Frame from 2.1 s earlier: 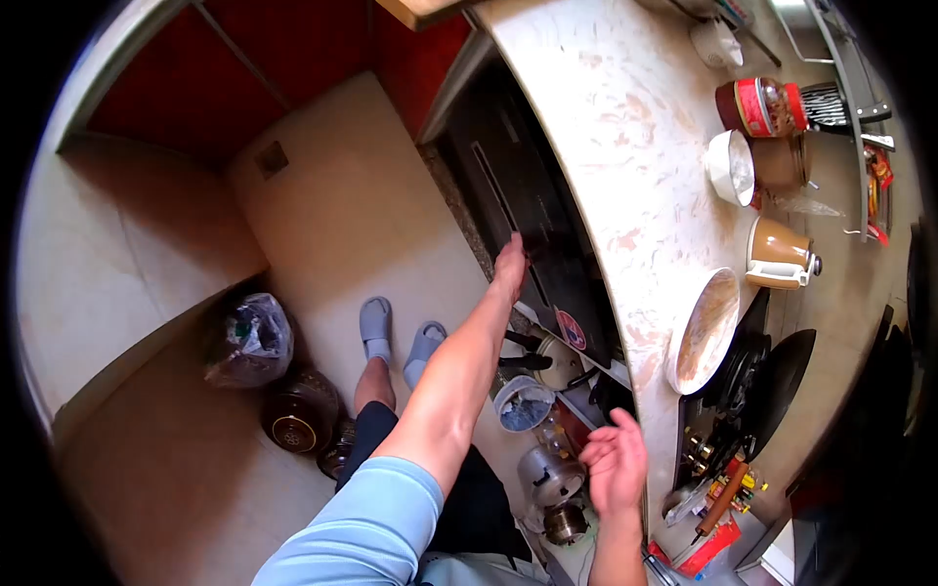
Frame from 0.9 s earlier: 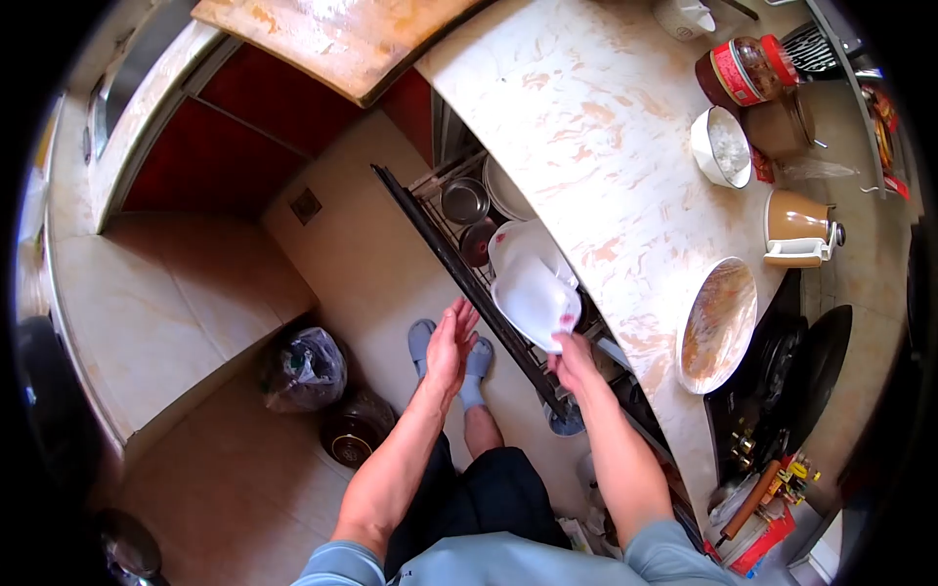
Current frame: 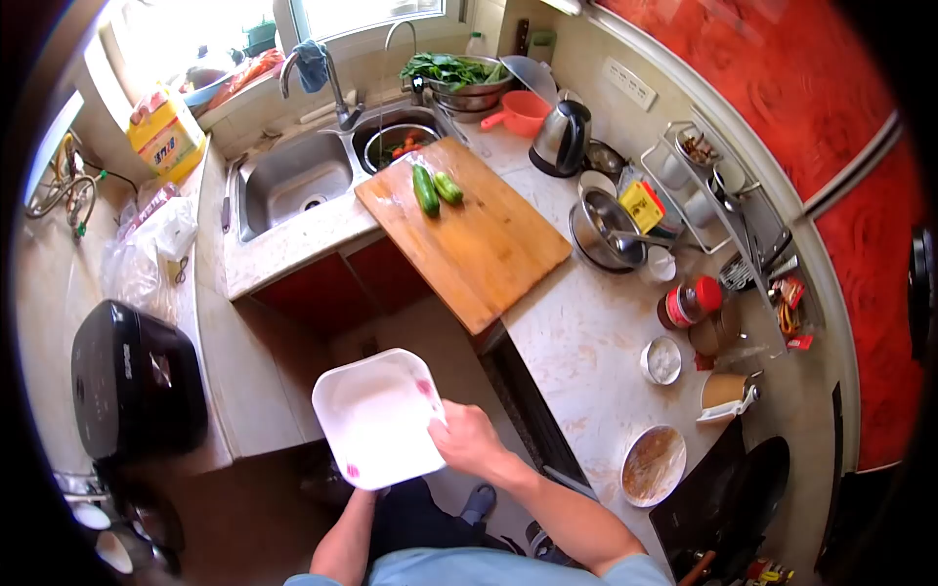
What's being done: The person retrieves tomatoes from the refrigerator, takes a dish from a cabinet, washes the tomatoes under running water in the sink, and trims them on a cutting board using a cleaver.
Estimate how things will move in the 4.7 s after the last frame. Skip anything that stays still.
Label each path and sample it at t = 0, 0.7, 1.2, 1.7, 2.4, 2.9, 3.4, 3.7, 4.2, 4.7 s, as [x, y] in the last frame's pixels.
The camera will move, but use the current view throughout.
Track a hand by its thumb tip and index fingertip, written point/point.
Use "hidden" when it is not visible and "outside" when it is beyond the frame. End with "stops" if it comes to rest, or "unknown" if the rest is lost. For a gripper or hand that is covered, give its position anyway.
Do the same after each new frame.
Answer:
white square dish with pink flowers: [380, 419] [499, 227] [390, 98] stops
steel cleaver with dark handle: hidden [380, 142] [394, 133] [370, 103] [377, 108] [462, 152] [407, 123] stops
bunch of small tomatoes: [406, 145] [406, 145] [406, 145] [406, 145] [406, 145] [406, 145] [406, 145] [388, 138] [393, 142] [403, 145]
left hand: [380, 437]/[383, 430] [363, 258]/[364, 256] [387, 162]/[378, 165] [353, 126]/[372, 131] [310, 156]/[320, 165] [401, 155]/[400, 154] [389, 115]/[394, 127] [374, 104]/[382, 118] [376, 114]/[381, 117] [392, 113]/[396, 118]
right hand: [440, 421]/[442, 421] [523, 273]/[519, 280] [525, 265]/[537, 259] [392, 134]/[391, 142] [380, 120]/[382, 122] [477, 166]/[473, 148] [413, 110]/[415, 109] [379, 106]/[381, 111] [395, 122]/[395, 125] [398, 183]/[400, 185]

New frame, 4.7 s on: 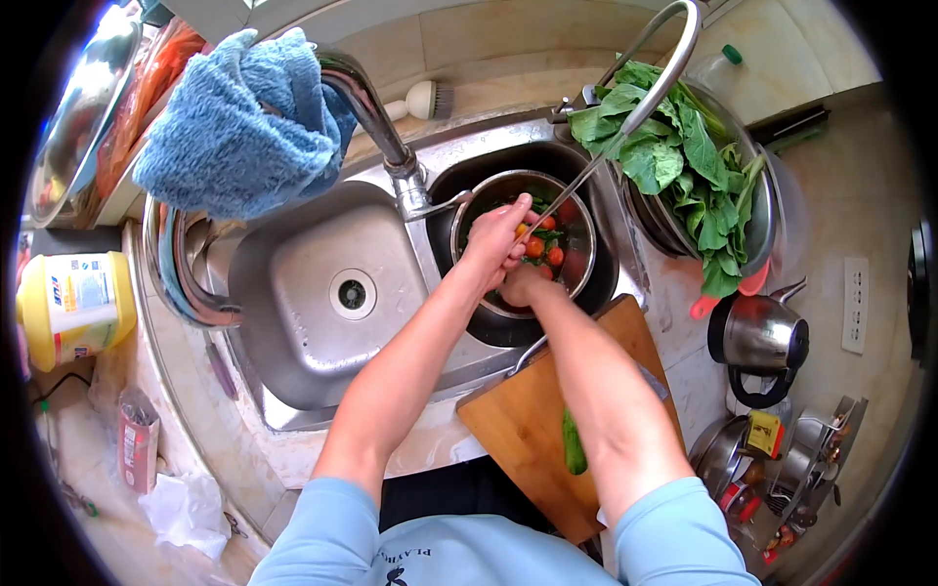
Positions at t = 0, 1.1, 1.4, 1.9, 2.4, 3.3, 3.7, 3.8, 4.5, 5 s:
bunch of small tomatoes: [528, 242] [495, 243] [511, 242] [512, 242] [506, 257] [508, 258] [501, 271] [501, 270] [487, 286] [488, 267]
left hand: [530, 207]/[536, 221] [477, 217]/[499, 231] [503, 237]/[511, 213] [494, 217]/[509, 220] [491, 217]/[524, 217] [502, 222]/[524, 239] [486, 231]/[519, 247] [484, 230]/[519, 239] [479, 258]/[495, 236] [476, 240]/[488, 224]
right hand: [502, 284]/[500, 272] [519, 240]/[513, 230] [549, 233]/[551, 223] [517, 225]/[528, 223] [533, 233]/[530, 225] [524, 246]/[524, 230] [539, 240]/[530, 225] [535, 239]/[527, 223] [514, 211]/[520, 202] [523, 219]/[504, 221]

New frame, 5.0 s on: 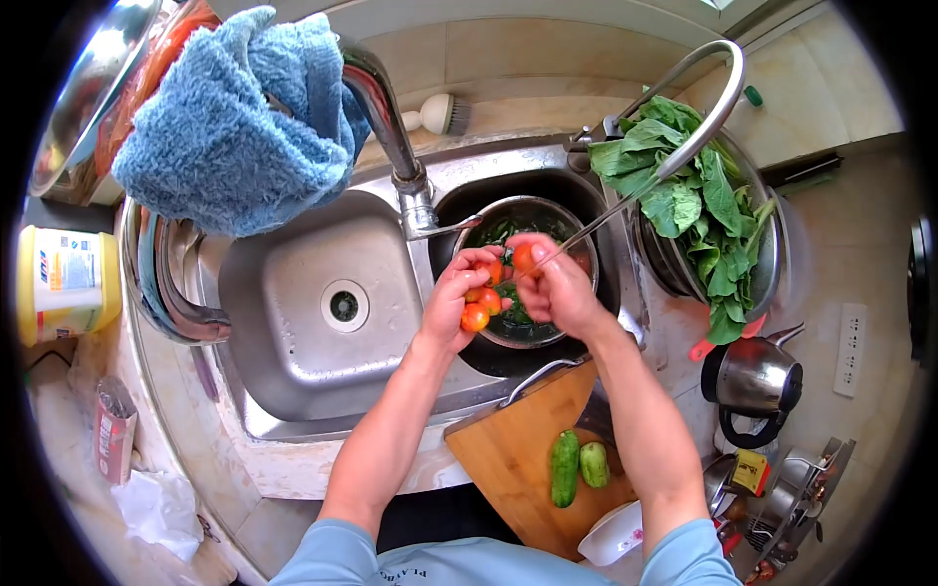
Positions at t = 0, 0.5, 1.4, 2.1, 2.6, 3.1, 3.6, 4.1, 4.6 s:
bunch of small tomatoes: [488, 293] [500, 323] [480, 293] [498, 310] [472, 309] [441, 311] [452, 301] [505, 294] [530, 268]
left hand: [481, 267]/[495, 251] [495, 260]/[525, 275] [451, 252]/[489, 252] [501, 273]/[524, 280] [472, 278]/[502, 278] [419, 279]/[458, 264] [421, 270]/[472, 254] [496, 264]/[504, 249] [549, 265]/[544, 240]
right hand: [531, 249]/[511, 249] [510, 267]/[508, 272] [501, 256]/[513, 248] [530, 268]/[530, 264] [528, 272]/[525, 266] [490, 284]/[498, 281] [531, 240]/[514, 249] [544, 236]/[527, 241] [546, 257]/[529, 247]

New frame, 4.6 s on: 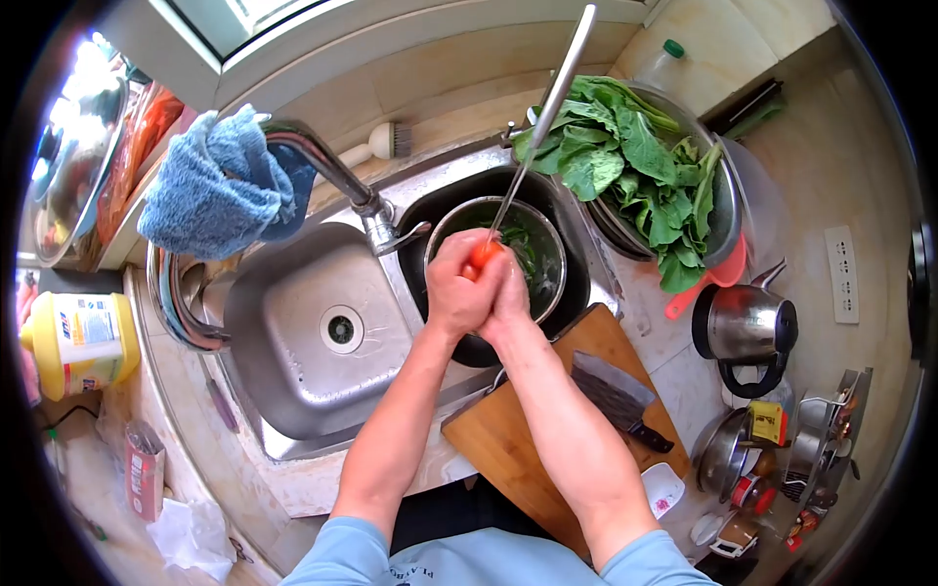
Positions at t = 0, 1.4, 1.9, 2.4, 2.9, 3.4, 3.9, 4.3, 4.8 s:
bunch of small tomatoes: [482, 259] [466, 281] [459, 279] [447, 278] [477, 275] [466, 261] [476, 256] [480, 262] [484, 256]
left hand: [494, 252]/[486, 231] [404, 260]/[442, 237] [413, 252]/[458, 237] [378, 265]/[417, 241] [473, 251]/[470, 232] [417, 248]/[434, 220] [461, 246]/[458, 221] [468, 233]/[460, 213] [463, 238]/[473, 232]
right hand: [497, 247]/[481, 242] [519, 235]/[502, 233] [470, 236]/[472, 244] [514, 243]/[473, 228] [508, 243]/[484, 236] [528, 218]/[475, 217] [500, 226]/[484, 221] [495, 247]/[497, 238] [487, 236]/[482, 234]

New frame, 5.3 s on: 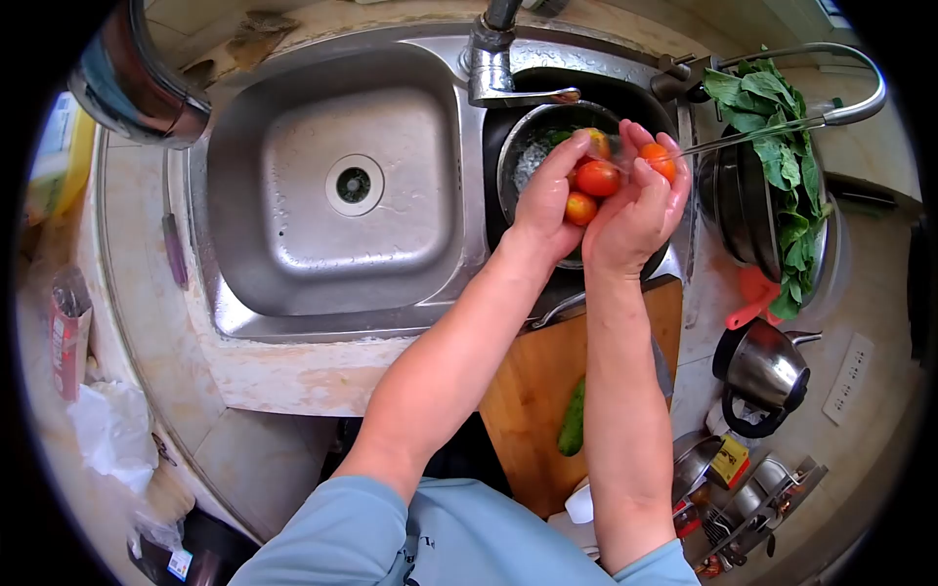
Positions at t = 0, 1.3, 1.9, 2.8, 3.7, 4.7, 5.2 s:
steel cleaver with dark handle: [663, 374] [663, 374] [663, 374] [663, 374] [663, 374] [642, 376] [673, 382]
bunch of small tomatoes: [607, 174] [573, 189] [409, 208] [250, 284] [531, 390] [549, 376] [549, 376]
left hand: [582, 132]/[599, 137] [605, 153]/[607, 148] [513, 202]/[507, 143] [276, 247]/[291, 241] [574, 421]/[586, 396] [589, 461]/[602, 412] [571, 411]/[593, 369]
right hand: [647, 162]/[661, 134] [695, 95]/[688, 93] [501, 215]/[460, 260] [371, 343]/[371, 332] [562, 431]/[592, 417] [644, 445]/[667, 427] [668, 445]/[679, 443]

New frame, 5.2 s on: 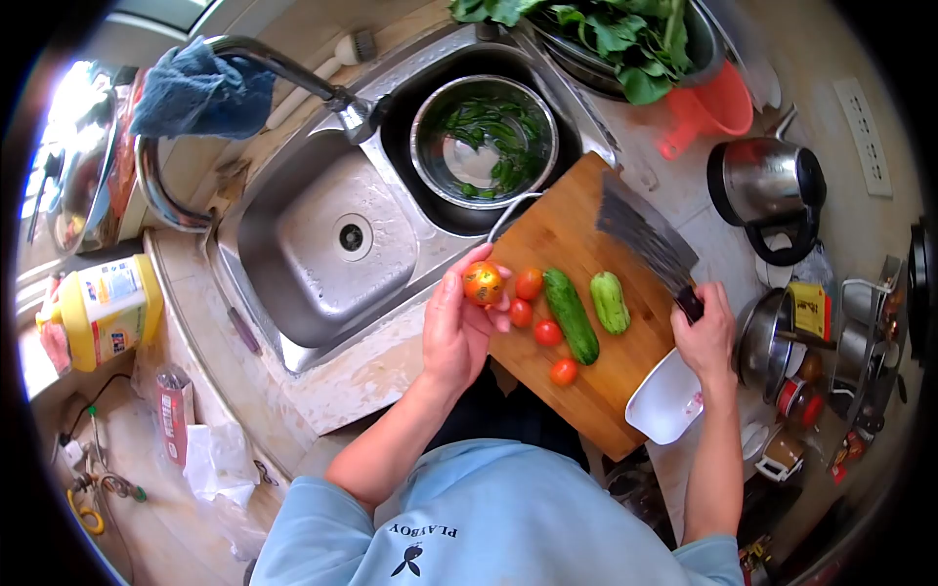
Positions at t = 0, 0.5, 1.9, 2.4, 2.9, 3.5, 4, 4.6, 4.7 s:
steel cleaver with dark handle: [648, 242] [428, 369] [344, 372] [333, 381] [341, 364] [337, 384] [329, 382] [326, 391] [328, 379]
blemished orange-red tomato: [482, 283] [386, 311] [297, 333] [293, 333] [296, 334] [301, 333] [292, 334] [293, 337] [285, 335]
left hand: [448, 277]/[485, 248] [369, 346]/[379, 311] [284, 358]/[296, 335] [277, 358]/[293, 327] [289, 353]/[297, 329] [283, 354]/[298, 326] [277, 351]/[287, 323] [282, 349]/[291, 331] [273, 357]/[285, 332]
right hand: [684, 307]/[696, 300] [498, 354]/[472, 313] [365, 332]/[336, 310] [357, 342]/[321, 320] [357, 329]/[328, 307] [359, 336]/[327, 315] [351, 342]/[320, 320] stops

